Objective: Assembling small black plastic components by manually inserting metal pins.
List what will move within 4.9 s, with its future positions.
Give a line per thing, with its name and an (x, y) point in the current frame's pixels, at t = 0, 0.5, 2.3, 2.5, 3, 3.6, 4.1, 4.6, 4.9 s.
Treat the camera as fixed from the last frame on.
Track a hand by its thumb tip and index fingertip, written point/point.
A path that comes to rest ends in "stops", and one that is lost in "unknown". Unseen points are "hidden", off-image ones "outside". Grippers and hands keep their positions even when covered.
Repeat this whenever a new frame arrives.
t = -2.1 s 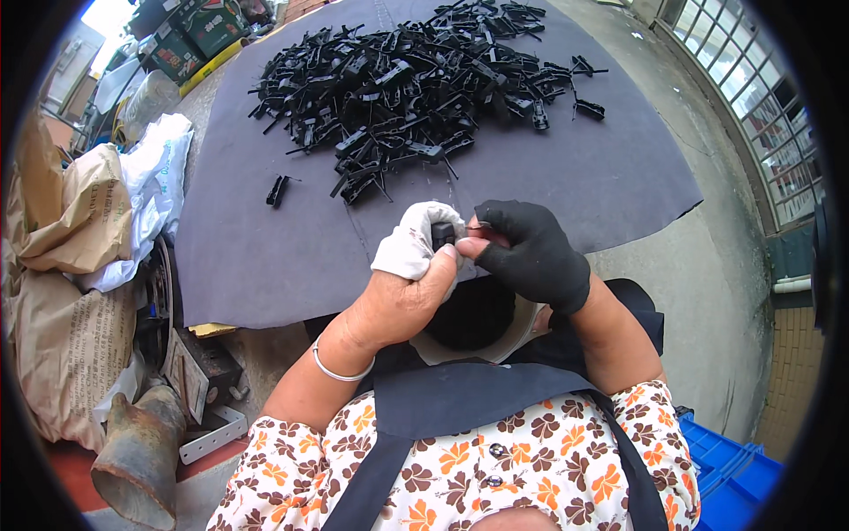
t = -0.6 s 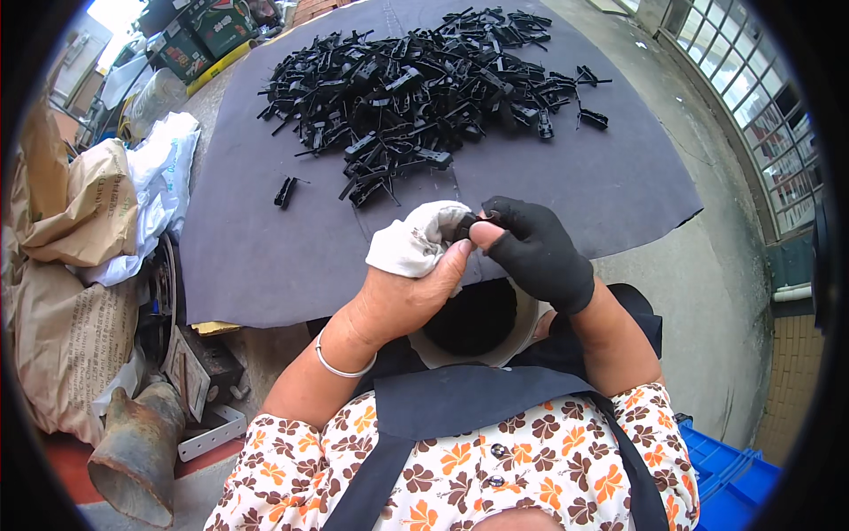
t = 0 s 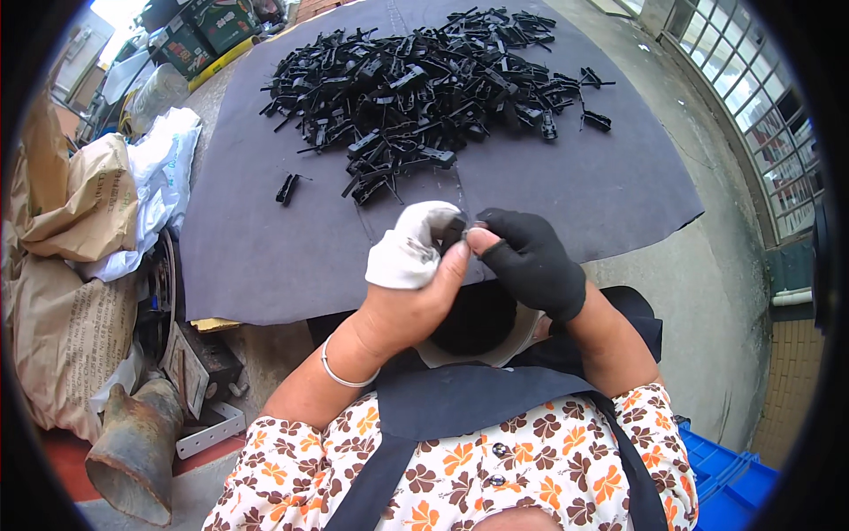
small metal wrench: (475, 224) (484, 236) (481, 227) (473, 227) (477, 246) (482, 246) (481, 248) (469, 250) (480, 239)
black plastic clip: hidden hidden (457, 229) (457, 231) (438, 216) (441, 232) (441, 236) (445, 243) (453, 255)
left hand: (456, 239)/(450, 214) (459, 257)/(467, 233) (455, 243)/(455, 221) (455, 240)/(458, 219) (444, 230)/(442, 209) (451, 244)/(462, 222) (449, 249)/(460, 224) (461, 257)/(465, 237) (465, 272)/(465, 246)
right hand: (472, 238)/(464, 238) (469, 257)/(471, 243) (471, 239)/(478, 242) (470, 238)/(466, 241) (472, 245)/(469, 237) (480, 267)/(479, 257) (477, 270)/(481, 259) (476, 254)/(474, 257) (470, 261)/(460, 258)

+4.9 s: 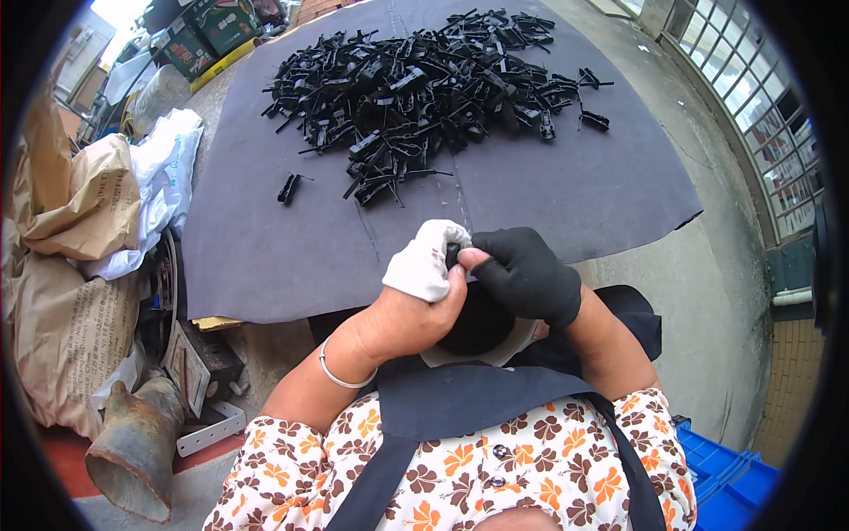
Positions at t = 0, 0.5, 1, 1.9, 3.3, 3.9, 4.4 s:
small metal wrench: (479, 237) (495, 221) (490, 219) (487, 232) (488, 248) (502, 252) hidden
black plastic clip: hidden hidden (440, 212) (437, 221) (445, 236) (467, 261) (466, 263)
left hand: (464, 270)/(464, 244) (403, 181)/(397, 166) (436, 210)/(444, 201) (422, 219)/(437, 209) (457, 254)/(450, 228) (472, 277)/(487, 252) (466, 275)/(474, 249)
right hand: (469, 259)/(460, 257) (491, 231)/(504, 243) (477, 227)/(486, 198) (472, 257)/(485, 235) (477, 264)/(476, 254) (485, 271)/(492, 260) (474, 269)/(463, 270)

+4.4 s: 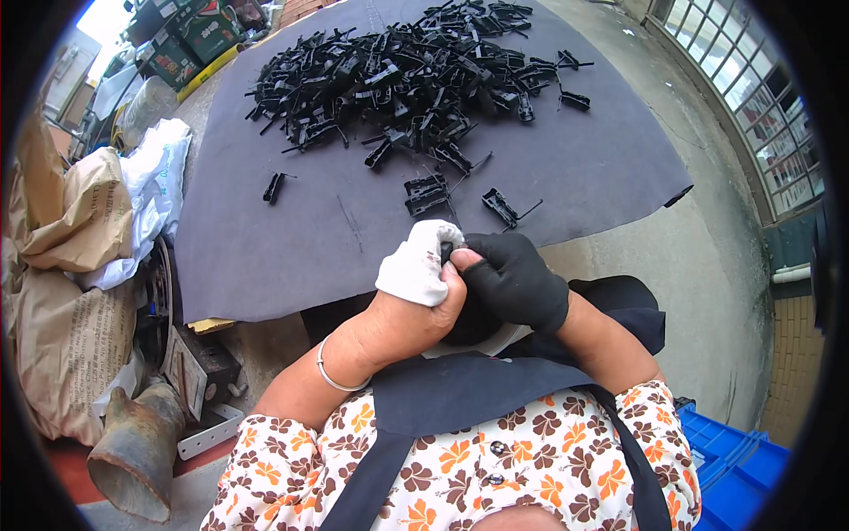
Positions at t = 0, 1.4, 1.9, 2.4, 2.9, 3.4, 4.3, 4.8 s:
small metal wrench: hidden (522, 208) (471, 299) (486, 234) (480, 239) (482, 241) (493, 225) (503, 231)
black plastic clip: (500, 207) (494, 201) (460, 244) (457, 235) (441, 231) (450, 245) hidden hidden
black plastic clip: (427, 202) (427, 202) (427, 202) (427, 202) (427, 202) (427, 202) (429, 202) (455, 233)
left hand: (447, 262)/(453, 235) (461, 262)/(459, 238) (465, 250)/(454, 217) (465, 260)/(462, 230) (453, 248)/(445, 212) (458, 260)/(464, 237) (422, 218)/(420, 187) (445, 244)/(445, 203)
right hand: (455, 256)/(446, 257) (534, 210)/(531, 188) (482, 274)/(482, 265) (474, 242)/(482, 242) (469, 251)/(468, 245) (474, 259)/(473, 254) (487, 234)/(497, 239) (480, 239)/(482, 232)

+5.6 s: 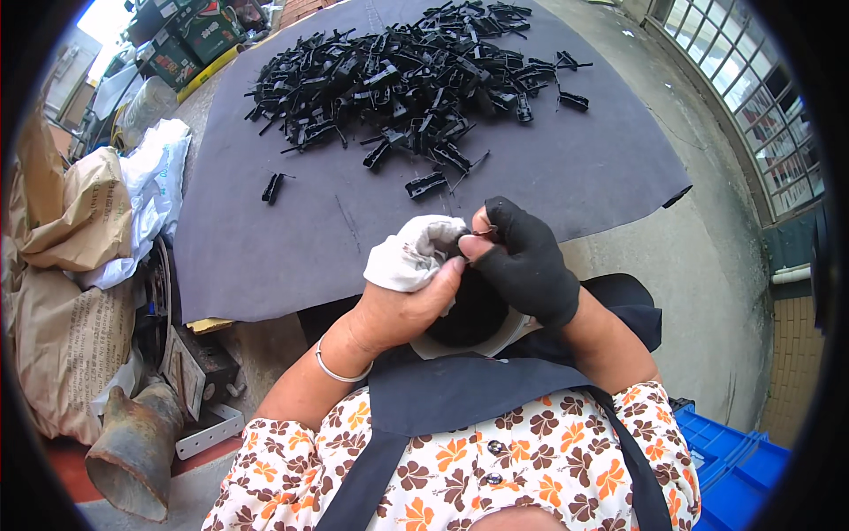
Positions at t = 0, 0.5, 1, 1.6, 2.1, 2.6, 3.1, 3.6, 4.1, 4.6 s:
small metal wrench: (486, 232) (465, 228) (481, 241) (464, 239) (490, 219) (500, 204) (479, 245) (472, 225) (474, 247) (479, 226)
black plastic clip: (458, 247) (448, 243) (434, 229) (446, 242) hidden hidden hidden hidden hidden hidden
black plastic clip: (426, 185) (426, 185) (426, 185) (426, 185) (426, 185) (470, 234) (471, 229) (454, 235) (439, 220) (448, 234)
left hand: (459, 266)/(464, 233) (454, 250)/(453, 219) (440, 242)/(444, 205) (453, 257)/(456, 235) (430, 209)/(421, 180) (446, 243)/(462, 213) (468, 243)/(467, 214) (459, 244)/(461, 216) (449, 237)/(443, 209) (450, 246)/(460, 218)
right hand: (465, 243)/(474, 237) (460, 241)/(449, 238) (472, 254)/(468, 230) (464, 250)/(457, 253) (487, 230)/(497, 241) (486, 216)/(484, 213) (465, 259)/(473, 254) (468, 235)/(466, 241) (475, 248)/(472, 240) (466, 250)/(470, 232)

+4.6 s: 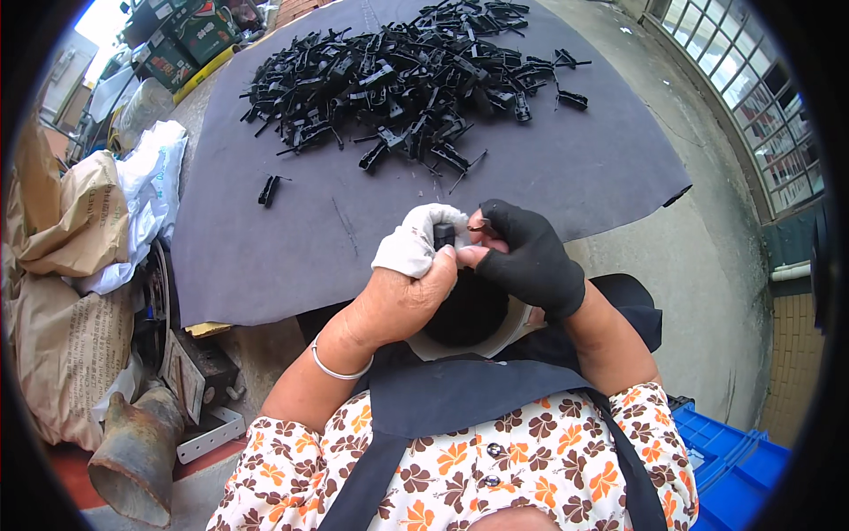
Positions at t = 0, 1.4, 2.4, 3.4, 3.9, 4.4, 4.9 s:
small metal wrench: (476, 228) (475, 203) (481, 223) (486, 210) (470, 250) (468, 223) (482, 240)
black plastic clip: (450, 157) (450, 225) (421, 208) hidden hidden hidden hidden
black plastic clip: hidden hidden hidden hidden (399, 182) (427, 208) (458, 240)
left hand: (447, 249)/(457, 220) (449, 234)/(451, 212) (433, 220)/(428, 180) (410, 219)/(398, 185) (383, 194)/(378, 193) (436, 229)/(417, 181) (462, 266)/(482, 213)
right hand: (464, 253)/(467, 234) (461, 209)/(464, 210) (469, 234)/(469, 214) (479, 228)/(490, 242) (454, 255)/(459, 235) (452, 232)/(456, 244) (448, 252)/(454, 235)

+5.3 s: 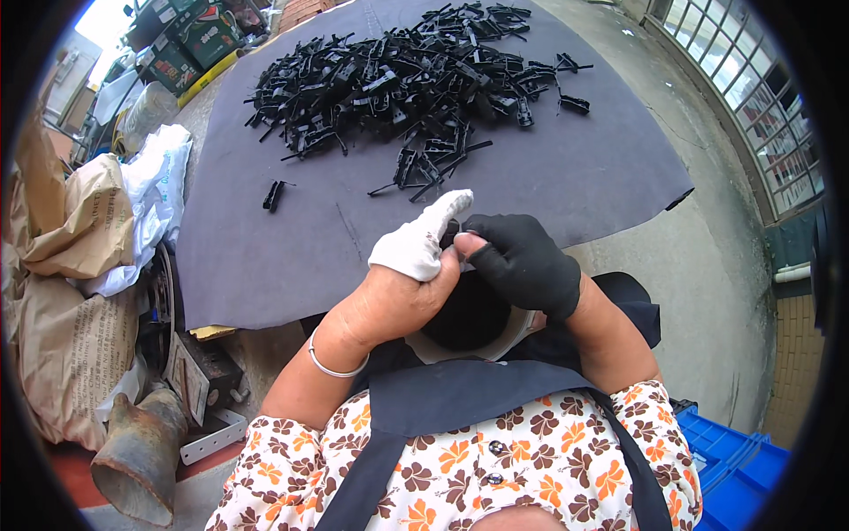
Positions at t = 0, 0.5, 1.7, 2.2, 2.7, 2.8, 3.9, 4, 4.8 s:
small metal wrench: (468, 232) hidden hidden hidden (470, 241) (460, 232) (458, 213) (458, 215) (475, 231)
black plastic clip: (450, 236) (454, 247) (439, 251) hidden hidden hidden hidden hidden hidden
black plastic clip: hidden hidden hidden hidden (411, 211) (422, 213) (439, 226) stops
black plastic clip: hidden hidden hidden hidden (443, 216) (442, 217) (466, 198) stops
left hand: (443, 247)/(461, 196) (461, 259)/(470, 204) (442, 263)/(446, 239) (413, 190)/(403, 173) (414, 223)/(405, 194) (421, 224)/(415, 197) (446, 235)/(446, 204) (447, 241)/(444, 208) (446, 243)/(458, 213)
right hand: (462, 243)/(457, 243) (465, 252)/(455, 252) (451, 256)/(448, 260) (486, 228)/(498, 246) (454, 253)/(463, 244) (445, 242)/(457, 224) (454, 221)/(444, 220) (454, 230)/(445, 225) (463, 242)/(466, 228)

